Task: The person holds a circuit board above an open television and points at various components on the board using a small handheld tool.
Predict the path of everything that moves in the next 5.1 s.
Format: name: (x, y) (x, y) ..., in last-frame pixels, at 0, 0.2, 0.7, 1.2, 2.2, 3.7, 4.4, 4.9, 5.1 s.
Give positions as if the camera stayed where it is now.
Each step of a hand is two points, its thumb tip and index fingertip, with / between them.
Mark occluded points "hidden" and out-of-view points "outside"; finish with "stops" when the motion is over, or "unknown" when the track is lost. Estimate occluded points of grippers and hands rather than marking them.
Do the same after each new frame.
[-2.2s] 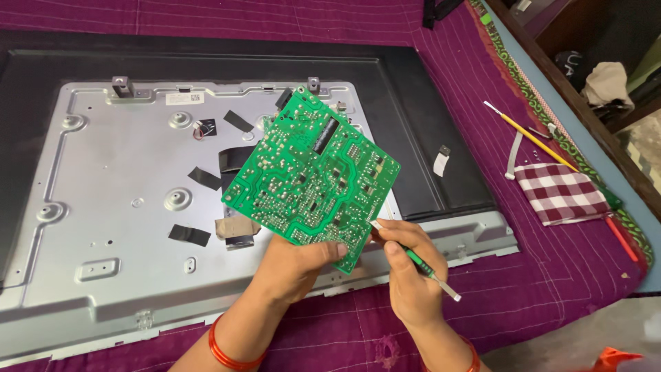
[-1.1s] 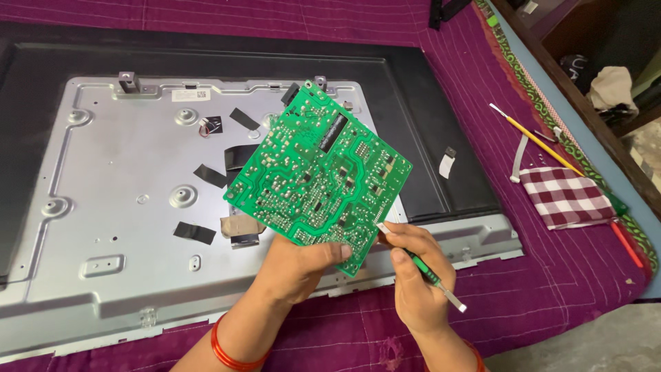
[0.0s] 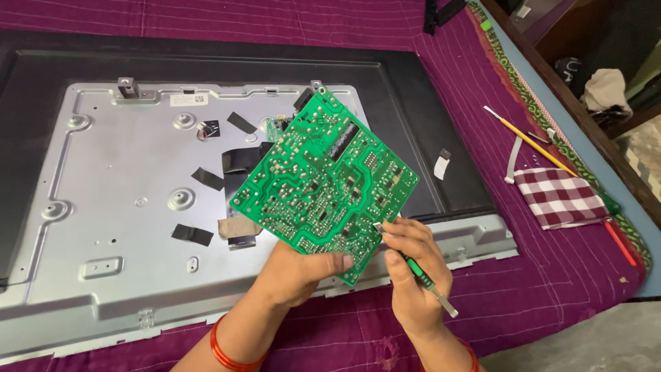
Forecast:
green circuit board: (325, 188) (325, 189) (325, 189) (329, 191) (330, 191) (338, 206) stops
left hand: (345, 262)/(351, 223) (345, 262)/(352, 224) (345, 263)/(352, 225) (348, 264)/(353, 226) (351, 260)/(355, 228) (359, 248)/(354, 213) stops

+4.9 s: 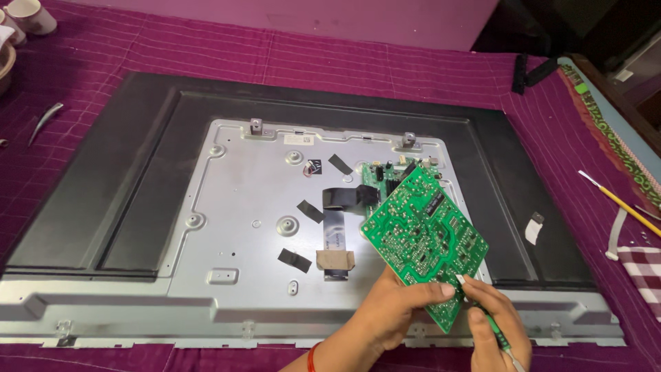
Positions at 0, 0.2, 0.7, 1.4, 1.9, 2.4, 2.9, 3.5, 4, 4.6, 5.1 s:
green circuit board: (424, 246) (425, 246) (420, 238) (430, 238) (427, 238) (430, 236) (426, 236) (438, 244) (436, 246) (435, 246) (439, 250)
green-handled metal pry tool: (495, 329) (494, 332) (494, 327) (524, 325) (546, 349) (529, 334) (528, 338) (531, 327) (532, 332) (534, 330) (550, 326)
left hand: (444, 290)/(436, 253) (445, 294)/(438, 255) (438, 294)/(438, 257) (447, 297)/(445, 257) (436, 302)/(441, 261) (437, 302)/(442, 260) (434, 303)/(441, 266) (438, 312)/(447, 280) (430, 309)/(443, 278) (431, 312)/(443, 278) (436, 317)/(444, 283)
right hand: (473, 309)/(469, 289) (472, 312)/(467, 290) (475, 312)/(471, 282) (501, 310)/(496, 288) (525, 331)/(514, 310) (497, 310)/(498, 295) (496, 312)/(495, 299) (500, 299)/(507, 289) (499, 304)/(507, 292) (500, 302)/(506, 290) (518, 298)/(516, 289)

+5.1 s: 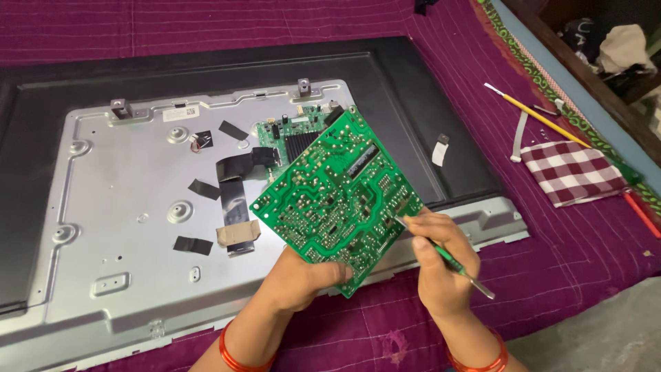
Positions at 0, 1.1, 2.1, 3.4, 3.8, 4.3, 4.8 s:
green-handled metal pry tool: (445, 256) (437, 256) (451, 258) (440, 258) (449, 254) (444, 254) (459, 253)
left hand: (344, 273)/(352, 237) (350, 274)/(355, 244) (336, 270)/(348, 234) (332, 266)/(350, 228) (336, 270)/(351, 227) stops
right hand: (416, 236)/(413, 227) (408, 237)/(404, 229) (421, 236)/(422, 224) (411, 236)/(409, 224) (420, 231)/(418, 222) (417, 228)/(415, 220) (435, 229)/(432, 219)

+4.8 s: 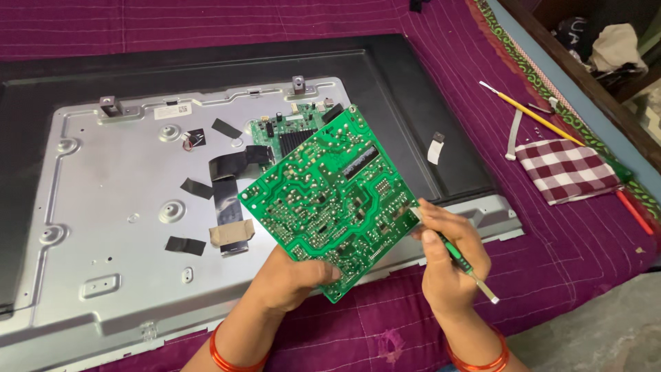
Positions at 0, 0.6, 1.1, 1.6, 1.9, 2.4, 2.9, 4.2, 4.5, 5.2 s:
right hand: (429, 230)/(426, 220) (416, 225)/(413, 215) (431, 222)/(428, 213) (427, 226)/(425, 215) (425, 226)/(425, 214) (425, 225)/(425, 213) (422, 227)/(421, 216) (423, 228)/(422, 216) (419, 228)/(419, 216) (418, 227)/(416, 216)

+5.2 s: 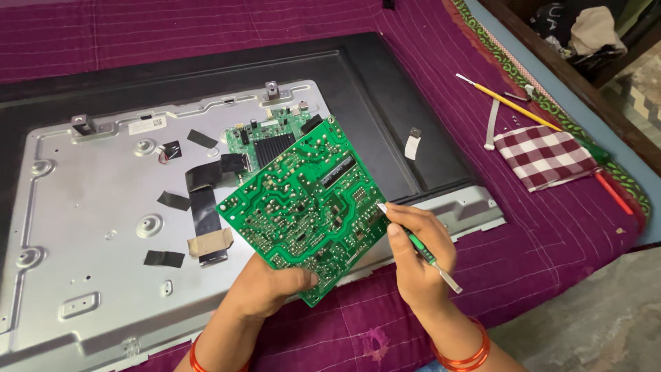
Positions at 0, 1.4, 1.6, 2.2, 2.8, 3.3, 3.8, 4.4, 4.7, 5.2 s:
green circuit board: (310, 211) (310, 209) (311, 209) (322, 217) (323, 221) (326, 221) (327, 221) (322, 219) stops
left hand: (307, 280)/(323, 247) (305, 279)/(324, 239) (305, 280)/(325, 240) (308, 280)/(325, 248) (301, 282)/(319, 257) (307, 282)/(325, 260) (311, 281)/(328, 262) (308, 280)/(326, 255) (308, 280)/(326, 259) (306, 279)/(324, 252)

